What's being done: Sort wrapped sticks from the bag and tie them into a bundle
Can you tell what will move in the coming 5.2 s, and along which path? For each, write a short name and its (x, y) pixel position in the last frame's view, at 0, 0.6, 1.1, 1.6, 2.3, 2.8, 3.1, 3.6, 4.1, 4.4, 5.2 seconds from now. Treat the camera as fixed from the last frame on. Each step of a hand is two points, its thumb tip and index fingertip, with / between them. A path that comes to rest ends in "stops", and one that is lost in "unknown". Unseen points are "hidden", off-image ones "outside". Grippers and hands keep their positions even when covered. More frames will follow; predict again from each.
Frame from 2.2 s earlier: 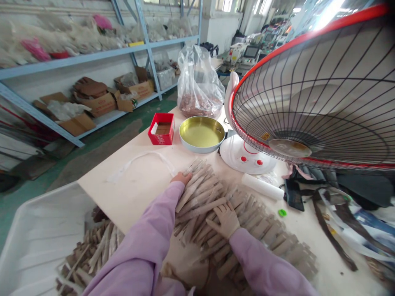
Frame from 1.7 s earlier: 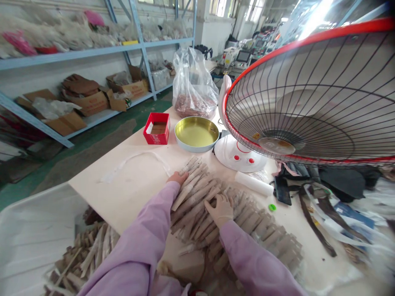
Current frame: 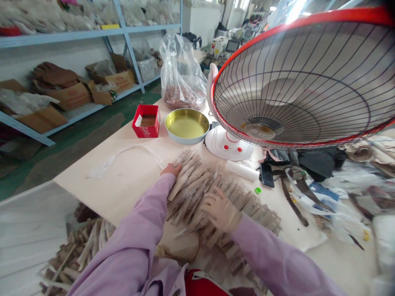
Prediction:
bundle of wrapped sticks: (219, 210) (221, 207) (220, 208) (220, 211) (217, 209) (207, 201) (209, 203) (216, 206) (207, 197) (203, 191) (197, 197)
single wrapped stick: (184, 233) (185, 232) (187, 240) (191, 255) (223, 223) (215, 215) (215, 215) (215, 215) hidden hidden hidden
left hand: (182, 164)/(173, 167) (182, 164)/(173, 167) (182, 164)/(173, 167) (182, 164)/(173, 166) (181, 163)/(173, 166) (180, 163)/(173, 167) (180, 164)/(173, 167) (180, 164)/(173, 166) (177, 168)/(174, 169) (176, 172)/(174, 166) (163, 181)/(162, 180)
right hand: (208, 213)/(200, 210) (193, 235)/(189, 232) (168, 251)/(173, 243) (189, 264)/(178, 255) (238, 222)/(227, 213) unknown

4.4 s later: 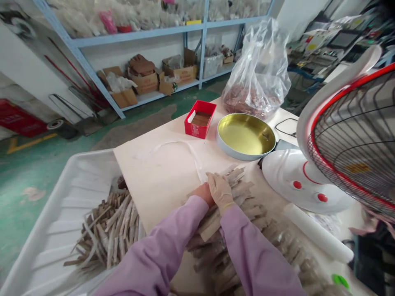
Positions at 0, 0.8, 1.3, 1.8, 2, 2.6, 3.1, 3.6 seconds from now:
bundle of wrapped sticks: (253, 243) (238, 243) (240, 246) (248, 245) (255, 254) (263, 263) (276, 279) (273, 278)
white plastic tying strip: (182, 142) (182, 142) (182, 142) (179, 144) (174, 159) (178, 174) (181, 174) (217, 236)
left hand: (219, 192)/(217, 183) (198, 193)/(197, 190) (195, 202)/(201, 201) (202, 183)/(202, 186) (205, 187)/(204, 187) (212, 197)/(210, 198) (215, 199)/(212, 199) (221, 294)/(213, 282)
right hand: (210, 179)/(206, 176) (203, 189)/(208, 194) (202, 196)/(205, 199) (202, 198)/(205, 202) (203, 202)/(205, 205) (211, 216)/(209, 194) (215, 214)/(219, 192) (216, 211)/(212, 204)

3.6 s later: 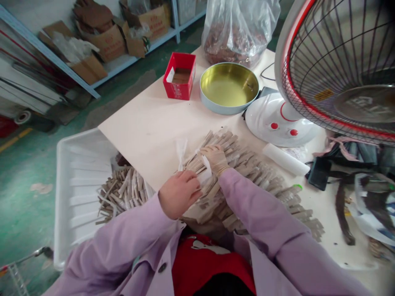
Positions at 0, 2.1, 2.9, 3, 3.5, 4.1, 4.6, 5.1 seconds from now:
bundle of wrapped sticks: (244, 187) (253, 191) (245, 168) (243, 168) (239, 176) (243, 186) (249, 189) (256, 195)
white plastic tying strip: (202, 170) (190, 188) (203, 180) (203, 181) (202, 191) (202, 174) (202, 165) (216, 158)
right hand: (202, 156)/(198, 153) (201, 159)/(195, 154) (199, 158)/(196, 154) (200, 158)/(196, 155) (203, 156)/(199, 152) (209, 152)/(204, 148) (210, 164)/(215, 142) (266, 186)/(275, 169)

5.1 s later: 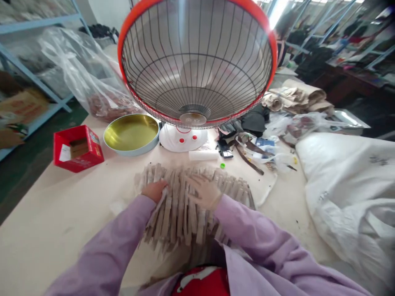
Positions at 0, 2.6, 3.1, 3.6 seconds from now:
bundle of wrapped sticks: (194, 206) (201, 191) (229, 177) (201, 201)
white plastic tying strip: (162, 196) (213, 205) (267, 189) (203, 205)
left hand: (167, 189)/(168, 190) (261, 211)/(264, 210) (254, 205)/(261, 207) (256, 199)/(260, 192)
right hand: (190, 196)/(188, 180) (262, 198)/(260, 203) (261, 198)/(262, 196) unknown

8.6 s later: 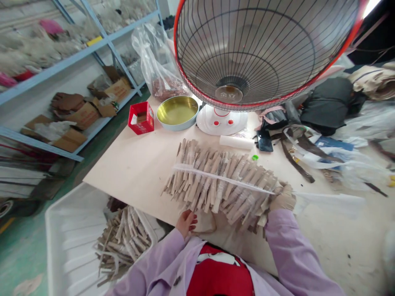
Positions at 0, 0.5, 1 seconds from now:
left hand: (193, 213)/(192, 212) (197, 200)/(199, 202) (199, 204)/(203, 205)

